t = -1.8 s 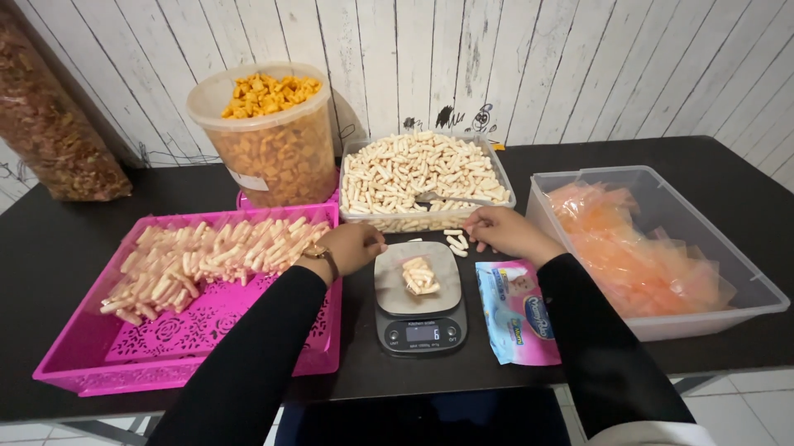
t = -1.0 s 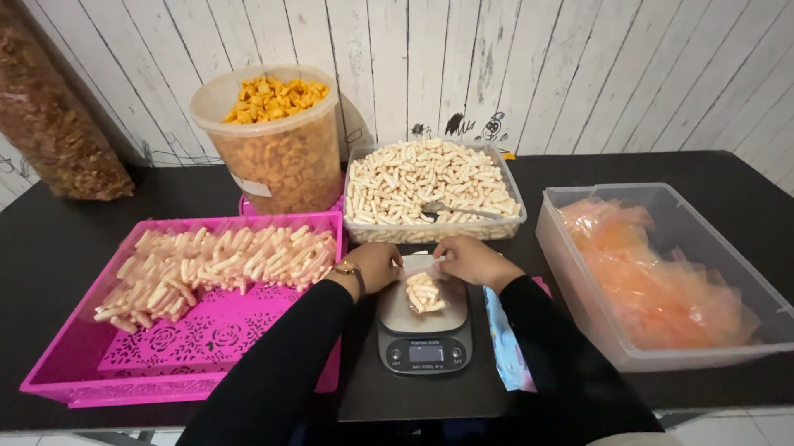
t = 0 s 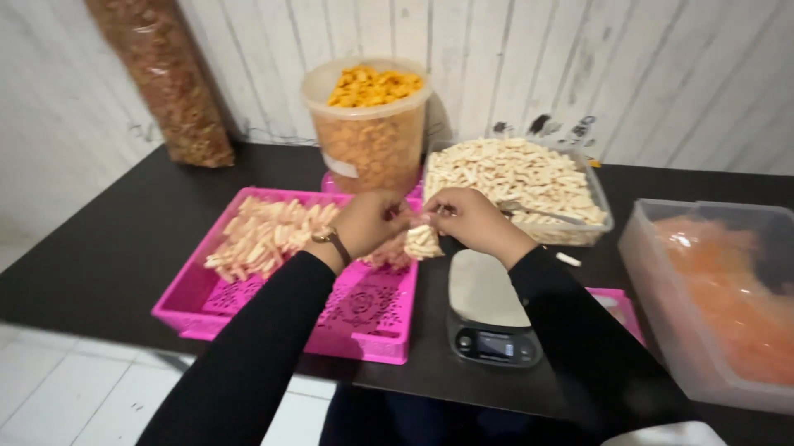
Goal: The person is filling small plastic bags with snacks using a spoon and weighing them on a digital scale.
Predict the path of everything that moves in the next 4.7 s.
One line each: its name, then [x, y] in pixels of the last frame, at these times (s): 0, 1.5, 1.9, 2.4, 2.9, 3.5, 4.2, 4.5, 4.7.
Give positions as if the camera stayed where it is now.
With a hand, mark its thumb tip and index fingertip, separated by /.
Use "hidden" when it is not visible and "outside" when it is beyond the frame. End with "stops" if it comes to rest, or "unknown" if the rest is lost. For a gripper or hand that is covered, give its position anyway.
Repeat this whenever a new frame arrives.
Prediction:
small filled bag of white snack sticks: [422, 238] [278, 260] stops
small clear plastic zip bag: hidden hidden hidden hidden hidden [729, 247] [553, 190] [494, 185] [489, 185]
left hand: [410, 221]/[407, 216] [278, 207]/[268, 211] [446, 179]/[435, 180] [663, 241]/[653, 241] [686, 296]/[686, 282] [707, 223]/[704, 219] [542, 195]/[533, 190] [484, 191]/[480, 187] [477, 192]/[475, 187]
right hand: [426, 219]/[423, 211] [308, 265]/[294, 248] [491, 203]/[484, 190] [731, 267]/[725, 275] [707, 305]/[706, 293] [744, 271]/[739, 256] [570, 190]/[567, 178] [510, 191]/[505, 178] [502, 185]/[497, 175]

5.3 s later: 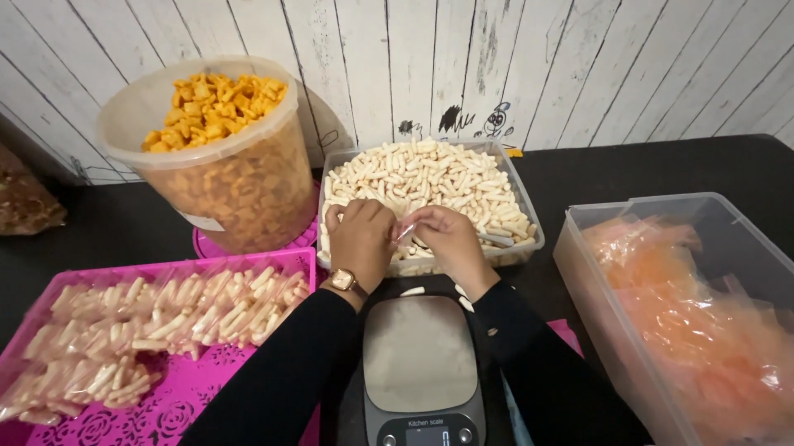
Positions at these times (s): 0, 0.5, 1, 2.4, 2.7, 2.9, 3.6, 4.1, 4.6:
small clear plastic zip bag: [403, 232] [403, 214] [401, 220] [410, 237] [401, 233] [399, 232] [385, 214] stops
metal spoon: [494, 238] [494, 238] [494, 238] [494, 238] [494, 238] [453, 231] [443, 219] [452, 223] [456, 219]
left hand: [393, 239]/[388, 236] [397, 228]/[366, 181] [372, 203]/[361, 181] [410, 258]/[415, 214] [406, 250]/[408, 209] [409, 253]/[407, 211] [398, 231]/[383, 192] stops
right hand: [411, 228]/[404, 217] [417, 229]/[415, 212] [416, 240]/[416, 207] [410, 246]/[409, 227] [456, 227]/[458, 218] [480, 239]/[482, 233] [460, 213]/[462, 208] [467, 200]/[457, 210] [490, 195]/[485, 194]

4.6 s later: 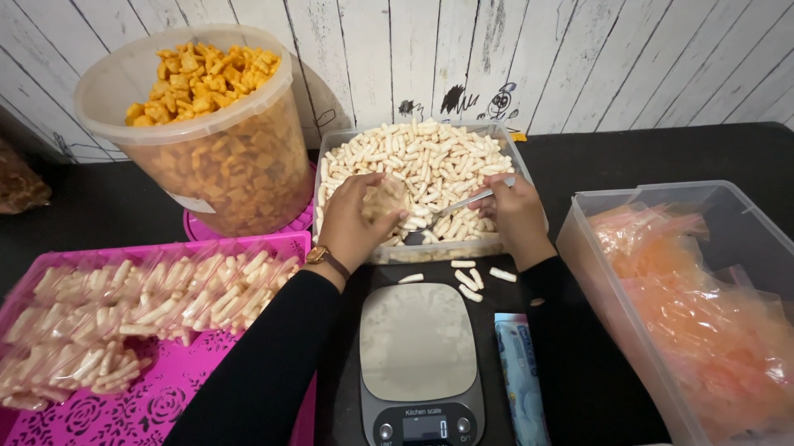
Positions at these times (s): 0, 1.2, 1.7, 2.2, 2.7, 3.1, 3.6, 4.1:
small clear plastic zip bag: [386, 201] [387, 197] [378, 186] [401, 209] [398, 214] [394, 219] [372, 193] [382, 209]
metal spoon: [459, 204] [447, 166] [475, 153] [442, 184] [442, 185] [451, 182] [462, 193] [454, 196]
left hand: [402, 217]/[383, 177] [409, 212]/[382, 179] [394, 184]/[372, 156] [424, 231]/[401, 182] [420, 233]/[394, 183] [416, 235]/[404, 198] [394, 203]/[364, 171] [403, 220]/[374, 185]
right hand: [495, 181]/[489, 180] [476, 153]/[465, 158] [510, 142]/[505, 148] [466, 166]/[462, 173] [473, 164]/[468, 170] [492, 153]/[484, 160] [505, 168]/[488, 178] [490, 170]/[475, 183]

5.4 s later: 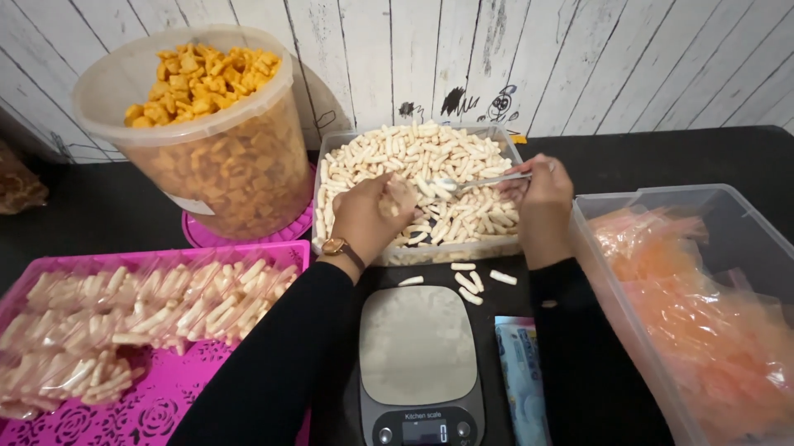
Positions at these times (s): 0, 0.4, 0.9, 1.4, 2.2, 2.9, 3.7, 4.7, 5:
small clear plastic zip bag: [398, 201] [410, 210] [401, 202] [404, 207] [405, 217] [410, 218] [388, 196] [393, 197] [395, 198]
metal spoon: [478, 182] [470, 185] [455, 169] [445, 174] [438, 194] [430, 192] [462, 172] [462, 210] [463, 204]
left hand: [415, 214]/[392, 176] [428, 227]/[406, 184] [414, 219]/[394, 181] [419, 219]/[402, 185] [419, 228]/[411, 185] [428, 238]/[401, 197] [399, 210]/[379, 175] [414, 214]/[384, 175] [414, 214]/[383, 173]
right hand: [541, 157]/[526, 168] [515, 154]/[501, 168] [503, 150]/[485, 157] [482, 162]/[466, 171] [477, 167]/[457, 180] [458, 175]/[444, 187] [515, 153]/[495, 159] [492, 186]/[480, 192] [513, 181]/[504, 183]

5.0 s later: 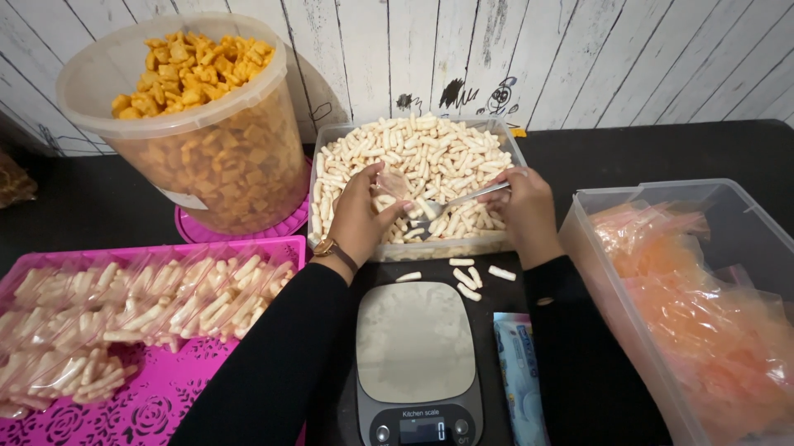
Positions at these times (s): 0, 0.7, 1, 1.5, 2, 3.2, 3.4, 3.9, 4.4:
small clear plastic zip bag: [392, 193] [406, 209] [404, 207] [397, 200] [394, 202] [406, 213] [404, 211] [407, 214] [411, 217]
metal spoon: [462, 199] [469, 183] [454, 170] [432, 173] [437, 174] [438, 183] [450, 170] [443, 176] [447, 189]
left hand: [411, 209]/[380, 167] [421, 229]/[407, 183] [416, 223]/[403, 179] [413, 206]/[392, 167] [413, 208]/[396, 173] [425, 231]/[411, 199] [422, 227]/[409, 200] [425, 235]/[415, 197] [427, 236]/[410, 178]
right hand: [512, 175]/[503, 178] [529, 145]/[511, 156] [497, 145]/[482, 154] [473, 159]/[455, 164] [486, 157]/[470, 168] [476, 159]/[462, 174] [503, 150]/[481, 166] [481, 160]/[466, 175] [483, 158]/[465, 176]

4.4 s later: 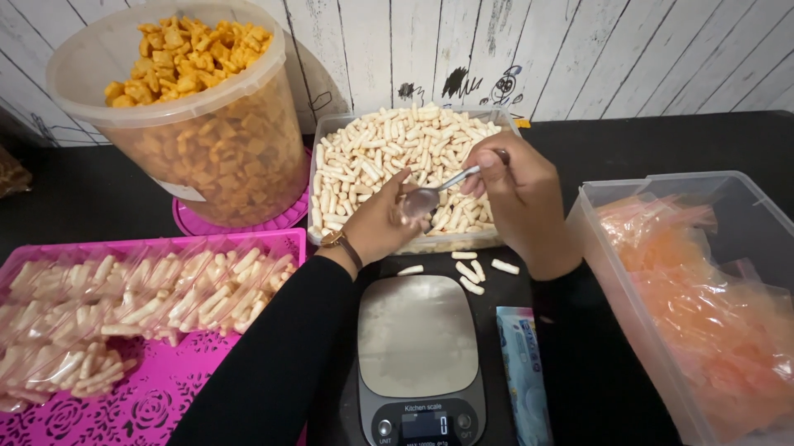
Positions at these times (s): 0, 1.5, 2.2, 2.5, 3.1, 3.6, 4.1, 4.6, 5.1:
small clear plastic zip bag: [413, 211] [412, 207] [418, 218] [413, 211] [407, 204] [405, 209] [408, 208] [409, 209] [398, 199]
metal spoon: [452, 182] [458, 187] [462, 188] [461, 174] [439, 176] [437, 180] [458, 183] [445, 189] [436, 170]
left hand: [430, 231]/[413, 171] [434, 235]/[408, 182] [431, 237]/[424, 198] [427, 226]/[415, 194] [427, 216]/[404, 192] [424, 231]/[397, 188] [431, 229]/[400, 205] [427, 227]/[403, 204] [416, 213]/[394, 185]
right hand: [490, 150]/[470, 169] [506, 139]/[491, 161] [505, 141]/[488, 161] [515, 133]/[495, 152] [481, 154]/[462, 171] [482, 151]/[464, 167] [504, 140]/[485, 163] [464, 159]/[454, 176] [480, 156]/[465, 170]

